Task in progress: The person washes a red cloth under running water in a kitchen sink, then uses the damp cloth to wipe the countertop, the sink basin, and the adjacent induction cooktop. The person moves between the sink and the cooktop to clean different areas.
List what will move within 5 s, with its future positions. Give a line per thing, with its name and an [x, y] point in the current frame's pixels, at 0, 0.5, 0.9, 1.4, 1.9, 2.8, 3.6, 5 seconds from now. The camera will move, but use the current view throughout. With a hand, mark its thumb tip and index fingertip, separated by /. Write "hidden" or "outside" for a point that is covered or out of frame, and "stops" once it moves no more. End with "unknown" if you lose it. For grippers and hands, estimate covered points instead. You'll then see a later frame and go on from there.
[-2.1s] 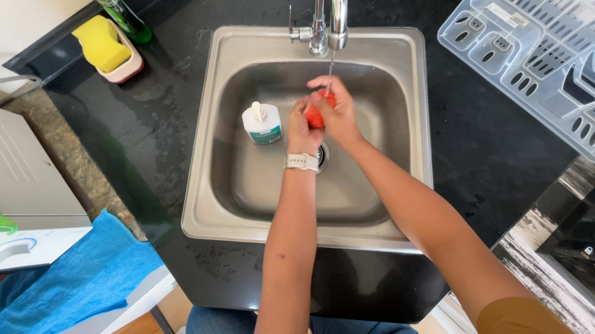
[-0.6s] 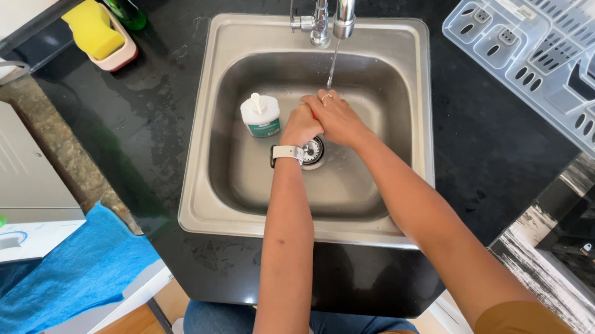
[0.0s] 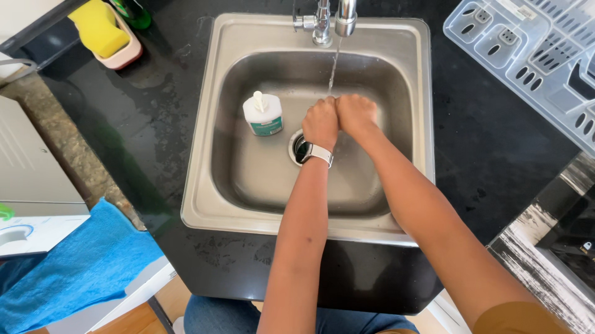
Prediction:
red cloth: [337, 109] [323, 107] [324, 104] [323, 103] [328, 104] [332, 102] [348, 93] [338, 96]
left hand: [328, 108]/[330, 110] [306, 100]/[309, 101] [336, 128]/[316, 99] [342, 112]/[330, 81] [328, 79]/[326, 84] [321, 80]/[328, 84] [335, 110]/[336, 108] [308, 85]/[319, 106]
right hand: [343, 112]/[342, 116] [323, 128]/[324, 123] [334, 112]/[331, 100] [322, 87]/[321, 75] [339, 79]/[331, 69] [341, 67]/[345, 75] [398, 42]/[388, 49] [346, 109]/[334, 78]

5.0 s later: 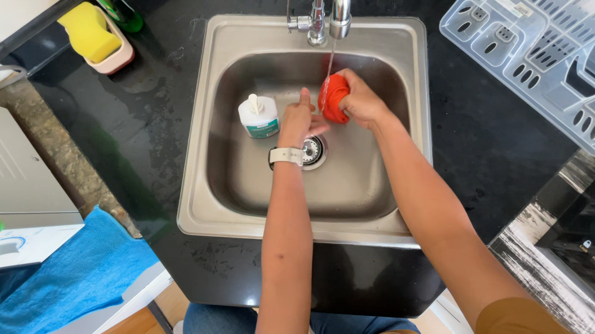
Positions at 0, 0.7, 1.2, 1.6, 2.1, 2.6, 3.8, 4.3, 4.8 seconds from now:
red cloth: [334, 98] [331, 95] [316, 110] [334, 92] [328, 101] [308, 129] [302, 146] [308, 141] [317, 158]
chrome faucet lever: [290, 18] [290, 18] [290, 18] [290, 18] [290, 18] [290, 18] [290, 18] [303, 11] [290, 21]
left hand: [304, 88]/[315, 108] [301, 79]/[295, 93] [299, 97]/[307, 98] [311, 77]/[330, 85] [358, 116]/[347, 96] [319, 148]/[315, 139] [283, 142]/[287, 150] [287, 142]/[293, 144] [327, 169]/[327, 166]
right hand: [343, 112]/[329, 80] [334, 76]/[332, 86] [330, 113]/[313, 98] [340, 74]/[331, 60] [327, 99]/[320, 94] [331, 136]/[297, 113] [307, 80]/[303, 74] [299, 38]/[293, 4] [334, 176]/[290, 176]

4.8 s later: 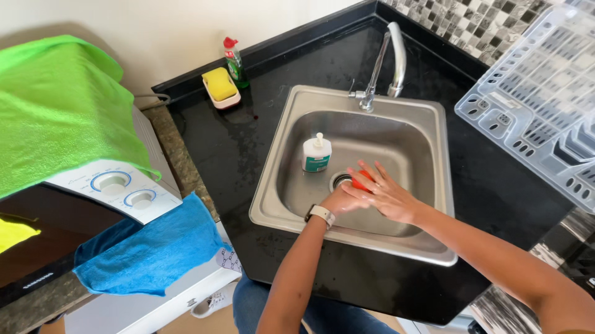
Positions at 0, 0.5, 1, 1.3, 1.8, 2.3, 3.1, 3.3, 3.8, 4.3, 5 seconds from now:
red cloth: [363, 181] [367, 184] [371, 188] [350, 184] hidden hidden [400, 186] [396, 183] [398, 181] [388, 189] [387, 192]
left hand: [369, 192]/[368, 191] [367, 177]/[366, 181] [355, 171]/[355, 171] [346, 193]/[341, 188] [368, 202]/[359, 201] [346, 191]/[347, 186] [416, 201]/[403, 203] [411, 201]/[398, 209] [406, 184]/[402, 190] [383, 193]/[379, 188] [378, 201]/[373, 187]
right hand: [375, 196]/[345, 185] [370, 171]/[371, 174] [360, 195]/[363, 188] [360, 197]/[357, 168] [362, 182]/[364, 185] [350, 211]/[349, 199] [432, 181]/[382, 149] [409, 188]/[378, 144] [388, 147]/[391, 141] [411, 160]/[403, 159] [399, 176]/[393, 173]

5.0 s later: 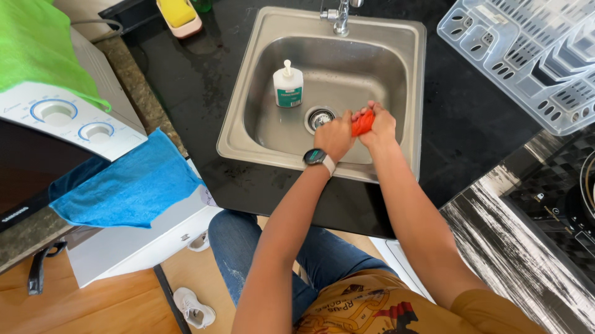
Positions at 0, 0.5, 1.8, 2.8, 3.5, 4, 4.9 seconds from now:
red cloth: [363, 123] [367, 136] [370, 151] [385, 104] [343, 201] [291, 185] [430, 157]
left hand: [353, 133]/[348, 118] [364, 158]/[358, 129] [353, 146]/[369, 146] [273, 116]/[283, 112] [285, 175]/[284, 167] [232, 183]/[233, 166] [245, 226]/[255, 219]
right hand: [376, 106]/[370, 104] [375, 127]/[376, 124] [387, 109]/[385, 108] [537, 31]/[552, 22] [404, 175]/[400, 171] [284, 218]/[267, 184] [403, 158]/[422, 126]

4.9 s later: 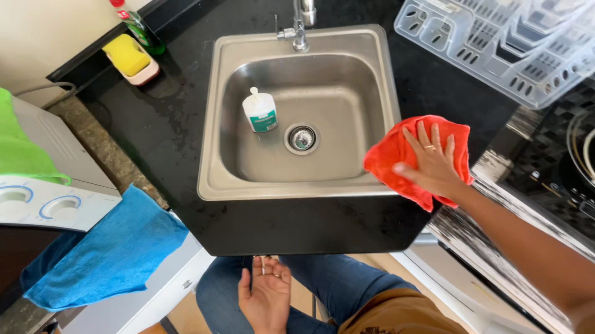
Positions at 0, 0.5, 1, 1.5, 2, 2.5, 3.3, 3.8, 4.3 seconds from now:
red cloth: [420, 158] [366, 54] [394, 83] [435, 200] [254, 205] [329, 204] [202, 127] [220, 117] [389, 200]
left hand: [246, 269]/[255, 260] [230, 281]/[248, 289] [235, 300]/[259, 304] [233, 270]/[248, 275] [263, 293]/[281, 304] [279, 275]/[289, 286] [222, 180]/[223, 177] [227, 176]/[223, 171] [279, 190]/[276, 186]
right hand: [393, 165]/[405, 127] [344, 39]/[356, 30] [384, 85]/[376, 71] [448, 174]/[435, 191] [221, 227]/[216, 195] [310, 226]/[301, 195] [187, 145]/[179, 123] [199, 143]/[190, 121] [362, 224]/[351, 190]

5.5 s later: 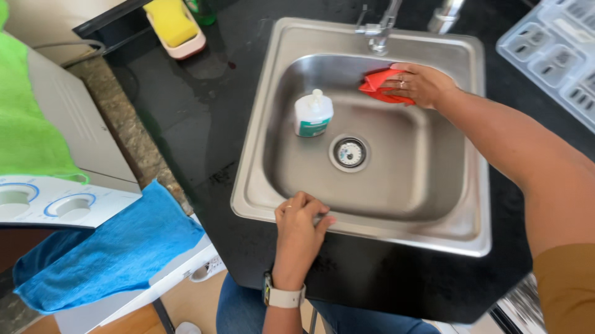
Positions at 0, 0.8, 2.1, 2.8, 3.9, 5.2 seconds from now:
red cloth: [386, 86] [514, 193] [454, 195] [268, 175] [293, 180] [389, 187]
left hand: [334, 222]/[327, 214] [335, 222]/[327, 216] [310, 219]/[294, 193] [288, 194]/[288, 186] [299, 191]/[291, 174] [399, 211]/[393, 187]
right hand: [411, 105]/[391, 95] [480, 187]/[484, 188] [429, 197]/[426, 179] [261, 200]/[267, 200] [273, 170]/[279, 158] [371, 175]/[356, 171]

